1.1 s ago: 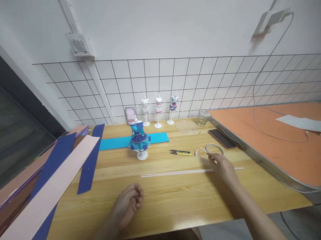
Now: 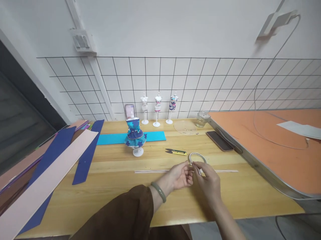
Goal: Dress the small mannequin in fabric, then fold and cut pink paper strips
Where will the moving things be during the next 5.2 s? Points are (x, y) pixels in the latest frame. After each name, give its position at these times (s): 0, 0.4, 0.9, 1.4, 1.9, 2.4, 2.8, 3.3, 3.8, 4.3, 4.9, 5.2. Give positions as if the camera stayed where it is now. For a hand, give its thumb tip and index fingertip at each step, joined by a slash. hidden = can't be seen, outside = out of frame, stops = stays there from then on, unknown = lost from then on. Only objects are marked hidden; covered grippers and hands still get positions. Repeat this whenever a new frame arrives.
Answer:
white tape roll: (197, 160) (196, 159) (209, 156) (176, 187) (167, 190) stops
yellow and black thread snips: (177, 152) (177, 152) (177, 152) (177, 152) (175, 152) (173, 165) (169, 185) (168, 186) stops
left hand: (188, 162)/(193, 170) (195, 167)/(195, 166) (203, 182)/(205, 179) (168, 191)/(170, 192) (155, 186)/(160, 187) (156, 190)/(159, 187) (162, 187)/(164, 188) (161, 187)/(163, 189) (161, 189)/(162, 192) (162, 190)/(161, 195) (161, 193)/(160, 197) (161, 191)/(161, 195)
right hand: (195, 168)/(193, 165) (197, 168)/(193, 164) (204, 163)/(203, 162) (168, 194)/(173, 200) (178, 155)/(175, 151) (175, 166)/(172, 162) (171, 190)/(168, 180) (167, 192)/(167, 180) stops

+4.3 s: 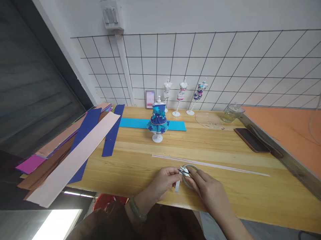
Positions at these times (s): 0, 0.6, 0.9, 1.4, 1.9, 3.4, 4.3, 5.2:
white tape roll: (191, 176) (190, 177) (191, 177) (191, 176) (191, 174) (191, 176) (192, 165) (198, 143)
yellow and black thread snips: (190, 174) (189, 175) (189, 175) (188, 174) (183, 173) (211, 148) (213, 151) (213, 151)
small piece of white tape: hidden hidden hidden hidden (173, 168) (162, 162) (160, 157) (170, 167)
left hand: (186, 176)/(182, 180) (185, 178)/(181, 182) (184, 177)/(182, 180) (180, 175)/(181, 174) (174, 171)/(175, 172) (163, 166)/(164, 169) (159, 163)/(161, 162) (169, 168)/(172, 169)
right hand: (189, 179)/(187, 168) (190, 179)/(187, 171) (188, 179)/(186, 170) (186, 179)/(185, 168) (183, 179)/(181, 167) (208, 148)/(210, 147) (195, 178)/(194, 178) (196, 156)/(193, 150)

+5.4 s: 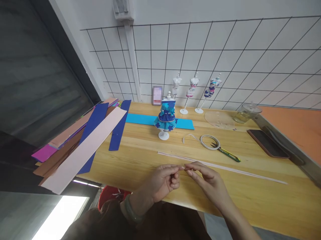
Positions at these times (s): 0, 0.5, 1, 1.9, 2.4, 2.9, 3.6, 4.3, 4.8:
small piece of white tape: (183, 167) (181, 173) (183, 175) (180, 171) (180, 170) (181, 170) (183, 169) (179, 171) (178, 142)
left hand: (179, 168)/(184, 170) (180, 173)/(181, 178) (183, 177)/(186, 180) (181, 176)/(180, 180) (180, 176)/(182, 179) (180, 175)/(183, 174) (179, 174)/(184, 172) (179, 175)/(182, 177) (162, 133)/(159, 129)
right hand: (189, 173)/(184, 168) (186, 177)/(182, 175) (187, 179)/(182, 176) (185, 178)/(179, 166) (185, 180)/(179, 167) (186, 181)/(181, 165) (189, 177)/(182, 167) (184, 176)/(181, 174) (181, 145)/(177, 147)

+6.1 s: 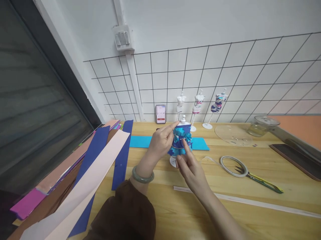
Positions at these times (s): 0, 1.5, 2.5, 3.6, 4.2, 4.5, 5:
small piece of white tape: (182, 139) (182, 139) (188, 143) hidden hidden hidden hidden
right hand: (180, 157)/(183, 140) (181, 151)/(182, 139) (188, 149)/(187, 145) (198, 163)/(194, 157) (197, 169)/(195, 164) (197, 169)/(194, 162) (192, 162)/(190, 161)

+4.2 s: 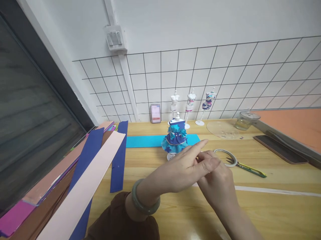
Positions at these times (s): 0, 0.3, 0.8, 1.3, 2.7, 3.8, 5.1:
white tape roll: (225, 158) (225, 158) (225, 158) (225, 158) (225, 158) (226, 157) (229, 166)
left hand: (216, 164)/(211, 142) (212, 160)/(209, 140) (174, 131)/(175, 128) (170, 127)/(172, 121) (249, 213)/(237, 217) (227, 206)/(233, 208) (225, 199)/(234, 188)
right hand: (194, 161)/(191, 157) (194, 161)/(190, 155) (189, 155)/(187, 154) (187, 150)/(186, 153) (245, 212)/(237, 202) (236, 184)/(232, 180) (236, 223)/(224, 209)

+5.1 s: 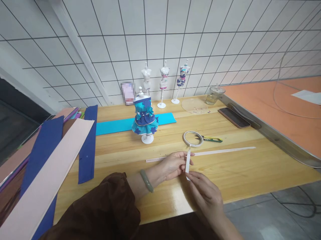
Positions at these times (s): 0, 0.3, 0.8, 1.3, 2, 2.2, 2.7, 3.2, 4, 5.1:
yellow and black thread snips: (210, 139) (210, 139) (210, 139) (210, 139) (210, 139) (210, 139) (210, 139) (213, 138) (199, 155) (199, 156)
left hand: (188, 166)/(195, 156) (189, 161)/(194, 156) (188, 161)/(193, 159) (188, 161)/(186, 165) (186, 163)/(193, 153) (185, 163)/(194, 156) (186, 162)/(192, 154) (185, 161)/(191, 151) stops
right hand: (193, 183)/(185, 175) (190, 182)/(183, 175) (190, 179)/(183, 172) (194, 161)/(190, 157) (196, 156)/(194, 156) (197, 156)/(192, 154) (207, 147)/(202, 141) (220, 146)/(214, 140) (202, 158)/(201, 164) (200, 159)/(200, 165)

